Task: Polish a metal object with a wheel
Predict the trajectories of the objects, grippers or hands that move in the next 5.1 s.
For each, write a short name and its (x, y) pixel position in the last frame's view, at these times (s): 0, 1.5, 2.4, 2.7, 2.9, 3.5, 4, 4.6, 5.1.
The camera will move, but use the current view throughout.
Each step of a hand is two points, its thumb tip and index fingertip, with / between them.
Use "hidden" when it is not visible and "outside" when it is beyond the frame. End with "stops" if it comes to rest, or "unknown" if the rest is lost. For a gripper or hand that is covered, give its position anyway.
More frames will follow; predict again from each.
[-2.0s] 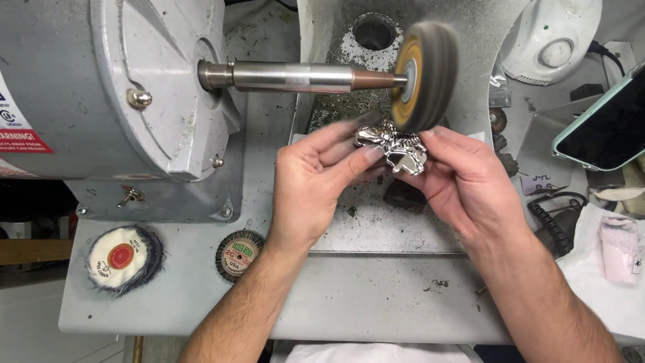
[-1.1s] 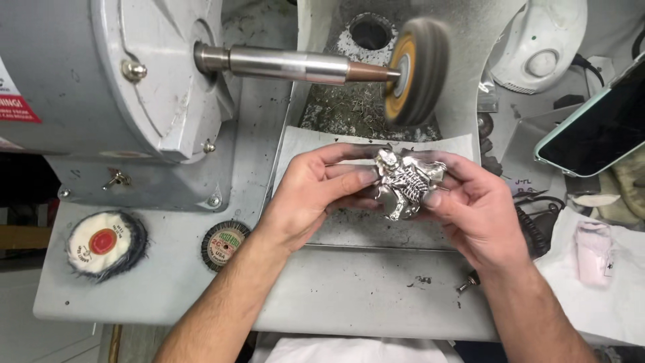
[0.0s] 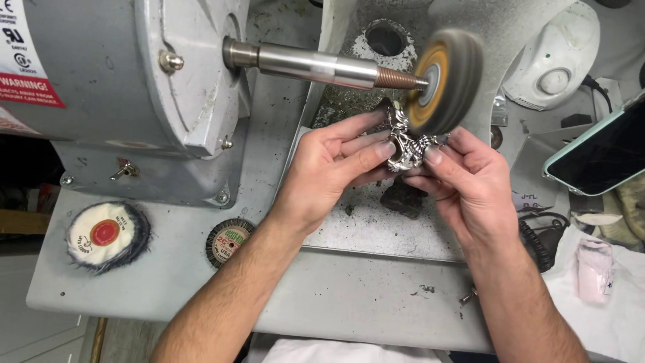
ornate silver metal piece: (409, 144) (424, 147) (406, 138) (421, 148) (426, 159) (412, 184) (409, 191) (409, 200) (410, 206)
left hand: (388, 151)/(388, 111) (409, 142)/(406, 108) (393, 140)/(391, 104) (404, 150)/(401, 116) (408, 167)/(405, 126) (381, 192)/(388, 153) (390, 192)/(395, 168) (386, 196)/(401, 173) (386, 192)/(400, 166)
right hand: (428, 154)/(423, 129) (440, 155)/(428, 139) (427, 149)/(418, 134) (435, 159)/(424, 140) (439, 176)/(431, 140) (418, 205)/(440, 169) (417, 211)/(436, 174) (420, 217)/(436, 192) (418, 232)/(448, 200)

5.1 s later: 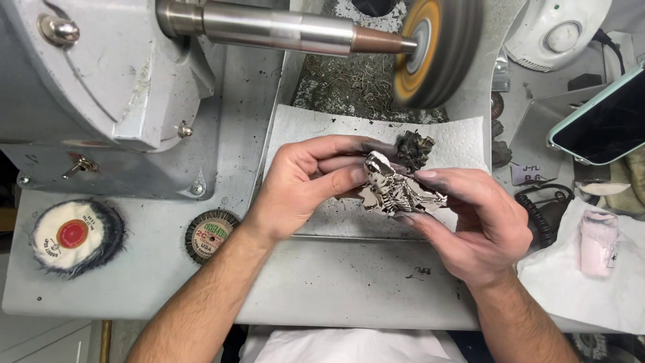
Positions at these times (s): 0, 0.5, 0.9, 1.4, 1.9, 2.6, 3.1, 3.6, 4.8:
ornate silver metal piece: (396, 189) (396, 189) (412, 181) (435, 151) (438, 131) (433, 135) (464, 206) (474, 235) (390, 191)
left hand: (368, 176)/(384, 144) (375, 179)/(383, 163) (393, 223)/(396, 155) (445, 192)/(417, 140) (443, 162)/(424, 116) (441, 166)/(424, 119) (473, 274)/(446, 163) (481, 311)/(460, 191) (405, 223)/(396, 151)
right hand: (405, 216)/(438, 180) (406, 224)/(408, 214) (413, 211)/(432, 195) (443, 165)/(470, 143) (443, 137)/(482, 106) (440, 133)/(474, 112) (489, 248)/(508, 216) (466, 282)/(520, 269) (399, 215)/(413, 165)

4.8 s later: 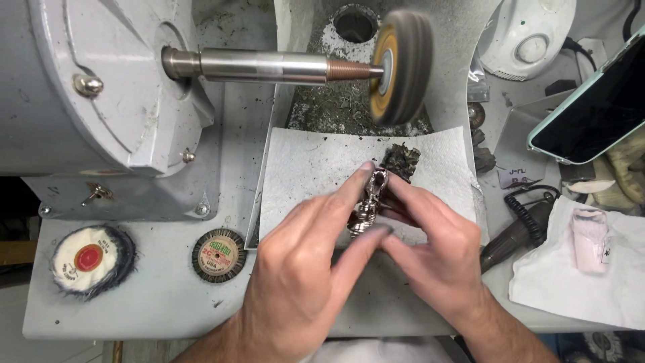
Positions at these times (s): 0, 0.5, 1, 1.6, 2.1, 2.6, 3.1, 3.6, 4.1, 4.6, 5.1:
ornate silver metal piece: (369, 202) (363, 157) (367, 140) (367, 136) (370, 137) (363, 182) (352, 231) (358, 235) (362, 239) (369, 239) (372, 186)
left hand: (382, 230)/(365, 165) (366, 185)/(346, 118) (370, 169)/(358, 106) (373, 167)/(363, 110) (376, 164)/(366, 110) (365, 231)/(350, 145) (346, 278)/(330, 173) (342, 281)/(339, 184) (353, 284)/(344, 188) (379, 269)/(363, 207) (365, 194)/(367, 171)
right hand: (384, 224)/(391, 177) (368, 193)/(383, 149) (366, 189)/(373, 144) (363, 185)/(369, 142) (364, 184)/(380, 146) (364, 222)/(376, 163) (361, 251)/(375, 201) (372, 253)/(373, 200) (380, 284)/(376, 204) (387, 272)/(377, 222) (383, 206)/(381, 180)

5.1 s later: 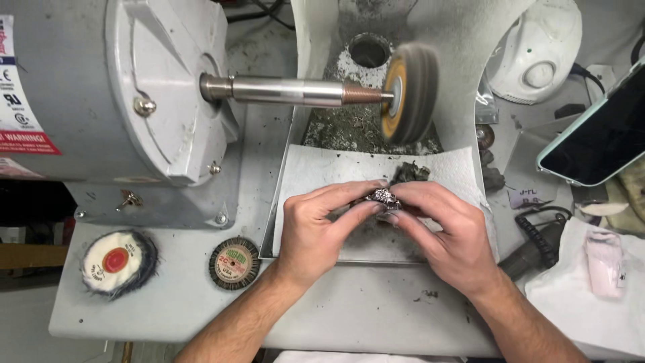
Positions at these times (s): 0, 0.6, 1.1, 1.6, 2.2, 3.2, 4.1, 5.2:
ornate silver metal piece: (383, 199) (392, 160) (391, 148) (390, 161) (395, 172) (397, 176) (407, 163) (394, 162)
left hand: (377, 206)/(379, 184) (377, 157)/(379, 141) (379, 154)/(373, 130) (381, 150)/(378, 131) (387, 165)/(383, 146) (375, 163)/(371, 164) (379, 148)/(388, 147) (383, 161)/(383, 142)
right hand: (393, 218)/(392, 193) (407, 162)/(406, 151) (404, 150)/(409, 136) (398, 151)/(398, 141) (406, 174)/(407, 156) (429, 179)/(404, 162) (437, 156)/(416, 155) (403, 159)/(394, 145)

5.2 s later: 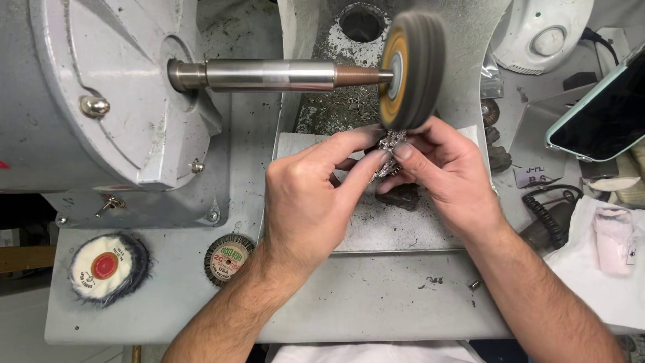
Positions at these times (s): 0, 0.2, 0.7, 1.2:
ornate silver metal piece: (390, 153) (386, 157) (409, 158) (384, 166)
left hand: (378, 154)/(377, 133) (380, 147)/(375, 132) (395, 176)/(396, 151) (363, 173)/(370, 151)
right hand: (399, 149)/(389, 132) (398, 144)/(387, 124) (412, 165)/(413, 141) (382, 176)/(389, 153)

